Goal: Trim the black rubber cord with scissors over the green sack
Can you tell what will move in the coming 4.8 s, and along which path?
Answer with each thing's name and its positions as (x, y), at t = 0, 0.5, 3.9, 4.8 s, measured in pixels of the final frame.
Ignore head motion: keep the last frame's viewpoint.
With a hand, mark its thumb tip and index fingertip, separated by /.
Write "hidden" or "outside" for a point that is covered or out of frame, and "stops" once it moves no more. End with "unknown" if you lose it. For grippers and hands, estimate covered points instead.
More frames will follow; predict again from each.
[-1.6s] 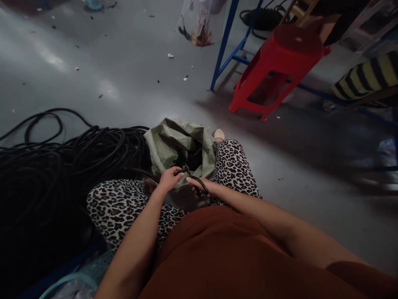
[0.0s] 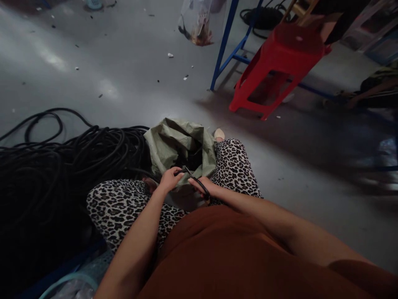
black-handled scissors: (197, 181) (198, 183) (256, 159) (198, 177)
black rubber cord: (178, 172) (177, 172) (170, 179) (167, 170)
left hand: (183, 174)/(183, 172) (180, 175)/(181, 171) (174, 181)/(172, 175) (171, 170)/(169, 168)
right hand: (188, 180)/(194, 190) (187, 181)/(195, 189) (248, 159)/(250, 161) (191, 176)/(194, 182)

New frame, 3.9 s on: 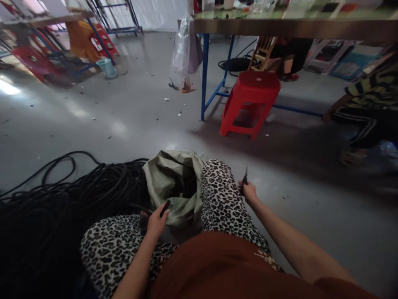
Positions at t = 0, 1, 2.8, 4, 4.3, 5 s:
black-handled scissors: (245, 180) (191, 204) (190, 207) stops
black rubber cord: (165, 208) (161, 200) (175, 203) stops
left hand: (168, 210)/(167, 204) (165, 199)/(163, 197) (177, 205)/(178, 200) (175, 204)/(176, 199) stops
right hand: (238, 181)/(240, 183) (183, 204)/(188, 210) (182, 207)/(185, 214) (182, 206)/(190, 214) unknown

